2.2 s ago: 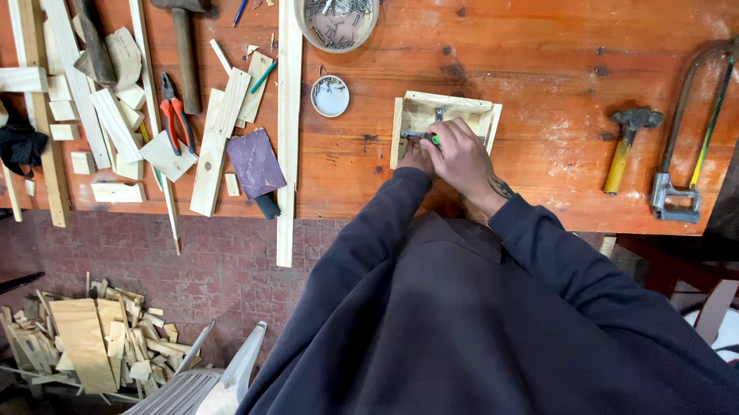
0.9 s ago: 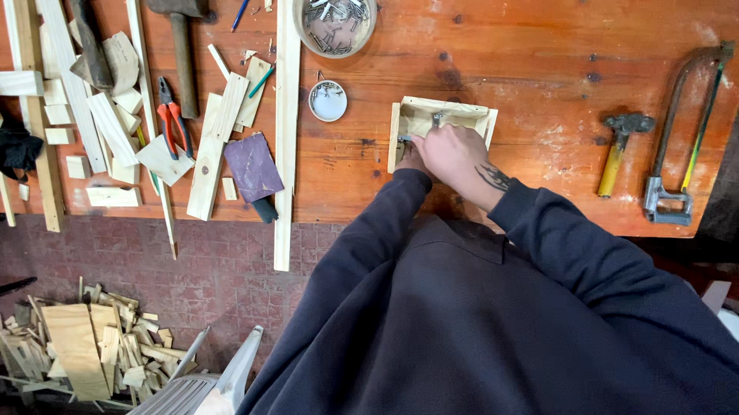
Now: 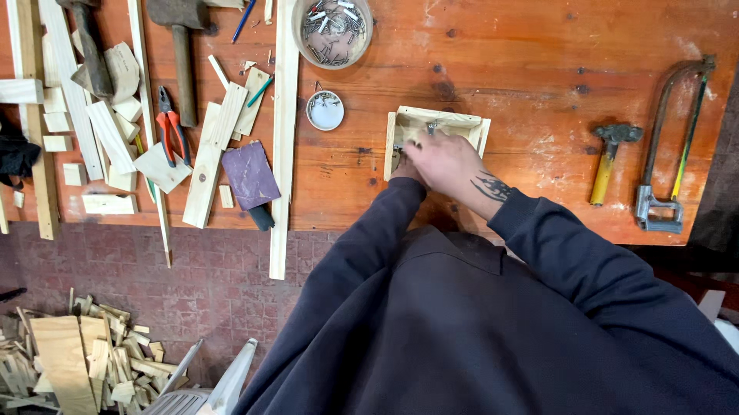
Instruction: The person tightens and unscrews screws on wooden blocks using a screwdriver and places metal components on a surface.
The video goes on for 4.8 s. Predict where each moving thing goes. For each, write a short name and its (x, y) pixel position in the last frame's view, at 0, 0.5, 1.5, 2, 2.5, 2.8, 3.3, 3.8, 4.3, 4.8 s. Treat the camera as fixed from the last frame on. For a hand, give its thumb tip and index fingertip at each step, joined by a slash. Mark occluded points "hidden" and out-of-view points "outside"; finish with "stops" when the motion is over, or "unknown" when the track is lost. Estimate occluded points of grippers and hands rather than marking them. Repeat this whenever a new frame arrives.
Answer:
green and black screwdriver: (402, 150) (552, 130) (490, 134) stops
wooden box base with one upright side: (439, 134) (431, 148) (436, 142) (437, 138) (434, 136) (436, 134) (434, 139) (435, 138) (438, 139) (433, 145)
left hand: (416, 171)/(412, 170) (412, 176)/(409, 165) (422, 178)/(415, 160) (421, 177)/(415, 163) (429, 180)/(423, 168) (418, 171)/(411, 163) (426, 176)/(418, 165) (421, 174)/(414, 161) (412, 166)/(407, 153) (420, 172)/(418, 157)
right hand: (416, 155)/(411, 150) (565, 160)/(567, 151) (411, 151)/(414, 157) (413, 144)/(418, 153) (411, 140)/(417, 144) (338, 113)/(341, 113) (405, 145)/(406, 148) (405, 150)/(406, 151) (354, 126)/(358, 125) (477, 94)/(480, 96)

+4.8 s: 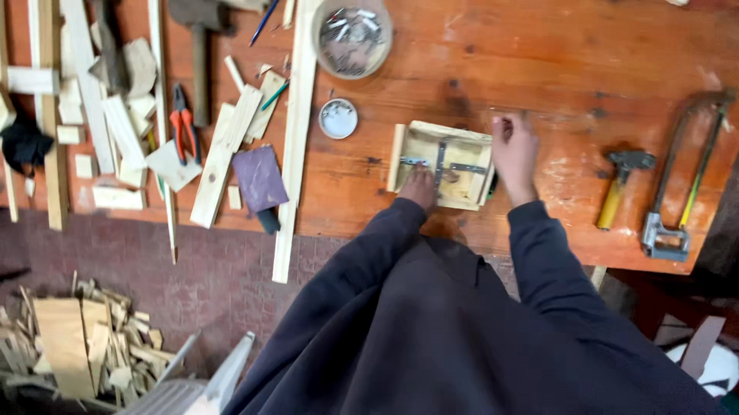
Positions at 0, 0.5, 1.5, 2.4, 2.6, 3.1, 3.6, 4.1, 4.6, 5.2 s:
green and black screwdriver: (494, 181) (494, 181) (494, 181) (494, 181) (494, 181) (494, 181) (494, 181) (505, 167) (512, 240) (643, 241)
wooden box base with one upright side: (446, 163) (445, 163) (423, 138) (419, 141) (420, 139) (425, 145) stops
wooden side panel with bracket: (395, 158) (379, 124) stops
wooden side panel with bracket: (487, 176) (487, 176) (469, 145) (476, 140) stops
small wooden side panel: (450, 203) (450, 203) (420, 189) (418, 192) (441, 196) (532, 174) (543, 181) (543, 181) (543, 181) (527, 201)
metal L-bracket: (438, 182) (438, 182) (422, 170) (421, 174) (445, 179) (540, 168) (537, 174) (537, 174) (537, 174) (526, 193)
left hand: (431, 188)/(430, 172) (381, 199)/(381, 195) (405, 150)/(380, 132) (394, 157)/(384, 147) (393, 159)/(383, 146) (459, 210)/(463, 191) (444, 202)/(444, 188) (459, 204)/(476, 183) (462, 195)/(472, 175) (496, 198)/(506, 191)
right hand: (496, 118)/(498, 120) (469, 109)/(469, 119) (462, 160)/(478, 150) (438, 195)/(432, 187) (465, 211)/(459, 191) (552, 198)/(547, 172) (509, 217)/(521, 228) (498, 192)/(499, 197) (536, 256)/(519, 259) (635, 240)/(659, 238)

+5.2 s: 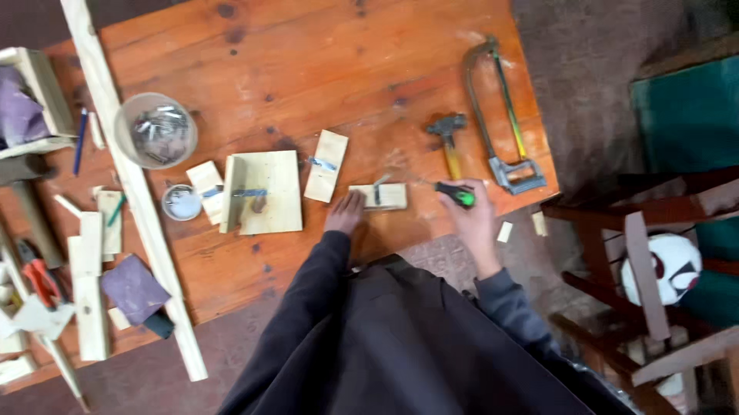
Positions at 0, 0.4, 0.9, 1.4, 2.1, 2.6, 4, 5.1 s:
green and black screwdriver: (448, 191) (413, 192) (401, 185) (383, 189) (368, 190) (359, 191) (366, 192) (366, 192)
small wooden side panel: (379, 196) (383, 198) (378, 191) (371, 191) (369, 191) (366, 191) (363, 195) (359, 195)
metal L-bracket: (379, 189) (377, 198) (371, 193) (366, 194) (364, 195) (363, 195) stops
left hand: (359, 205)/(364, 195) (369, 208)/(372, 192) (367, 191)/(364, 191) stops
right hand: (436, 195)/(452, 184) (406, 194)/(417, 185) (399, 187)/(404, 179) (380, 192)/(386, 185) (366, 182)/(393, 192) (372, 193)/(371, 198) (377, 197)/(375, 195) (369, 193)/(372, 187)

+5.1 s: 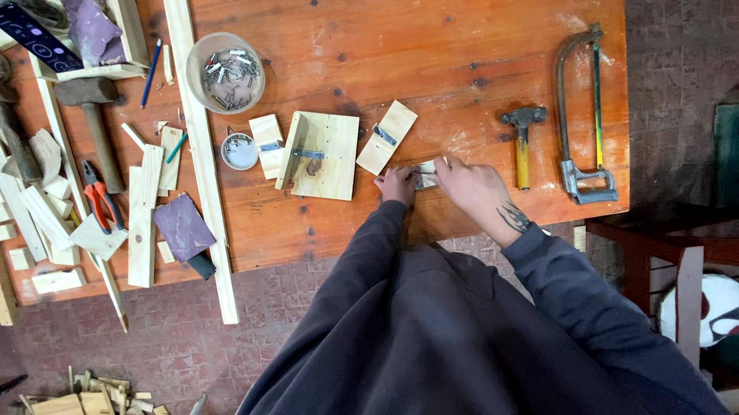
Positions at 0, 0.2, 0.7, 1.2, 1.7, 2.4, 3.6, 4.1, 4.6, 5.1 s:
green and black screwdriver: (428, 173) (426, 174) (432, 174) (433, 177) (470, 192) (452, 187) (446, 187) (432, 189) (427, 187) (433, 192)
left hand: (417, 178)/(416, 172) (417, 177)/(416, 172) (417, 177)/(416, 172) (417, 177)/(416, 173) (409, 177)/(405, 175) (247, 161)/(228, 151) (416, 185)/(412, 183) stops
right hand: (438, 175)/(442, 169) (445, 196)/(432, 184) (449, 184)/(442, 170) (439, 194)/(436, 176) (471, 200)/(472, 190) (453, 188)/(465, 174) (444, 190)/(457, 184) (431, 193)/(454, 204) (441, 196)/(439, 195) (439, 193)/(454, 209)

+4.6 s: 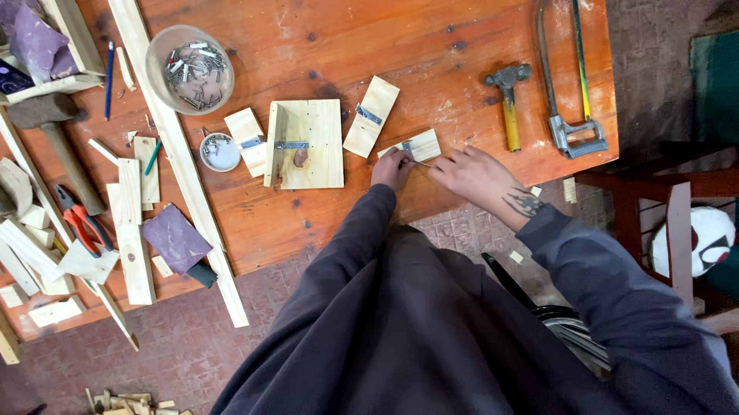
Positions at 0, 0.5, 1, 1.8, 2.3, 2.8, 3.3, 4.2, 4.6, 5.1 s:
green and black screwdriver: (426, 166) (431, 169) (417, 164) (413, 164) (420, 162) (434, 169) (420, 164) (423, 172) (429, 167) (469, 166)
right hand: (442, 173)/(439, 172) (438, 170)/(455, 184) (421, 190)/(419, 170) (431, 183)/(427, 175) (427, 168)/(438, 173) (423, 171)/(435, 164) (436, 173)/(431, 173) (433, 174)/(432, 165) (445, 180)/(436, 168) (471, 172)/(469, 163)

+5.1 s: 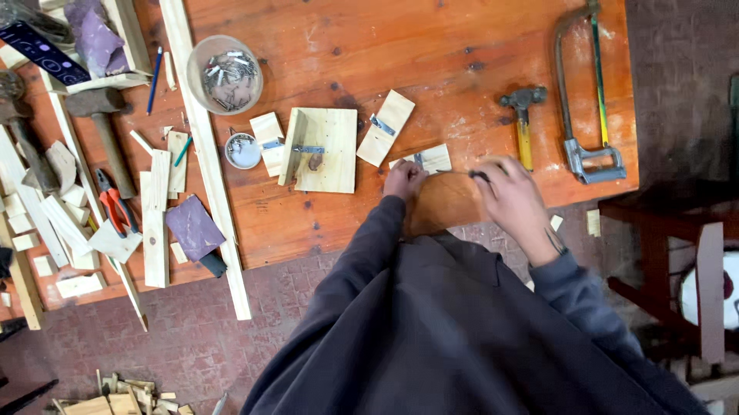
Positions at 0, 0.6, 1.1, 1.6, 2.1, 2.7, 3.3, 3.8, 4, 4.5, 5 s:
green and black screwdriver: (473, 174) (437, 170) (447, 157) (454, 160) (456, 165) (476, 171) (520, 176) (468, 85) (395, 46) (364, 26) (342, 20)
wooden side panel with bracket: (386, 128) (386, 128) (386, 128) (386, 128) (386, 128) (386, 128) (394, 121) (410, 164) stops
small wooden side panel: (421, 163) (408, 160) (408, 160) (421, 163) (429, 143) (432, 137) (457, 159) (402, 72) (365, 43) (342, 11) (347, 8)
metal L-bracket: (418, 160) (408, 160) (408, 160) (397, 166) (298, 50) (291, 42) stops
left hand: (427, 172)/(419, 172) (244, 153)/(236, 155) (382, 173)/(386, 163) (398, 178)/(393, 168) (298, 73)/(296, 81) (286, 56)/(271, 53) (389, 145)/(381, 133) (391, 177)/(395, 169) stops
right hand: (475, 180)/(474, 171) (430, 170)/(440, 163) (443, 158)/(443, 154) (410, 163)/(408, 160) (418, 151)/(422, 150) (435, 164)/(439, 145) (469, 179)/(470, 153) (418, 100)/(421, 62) (385, 66)/(382, 37) (320, 38)/(323, 28) (300, 28)/(298, 9)

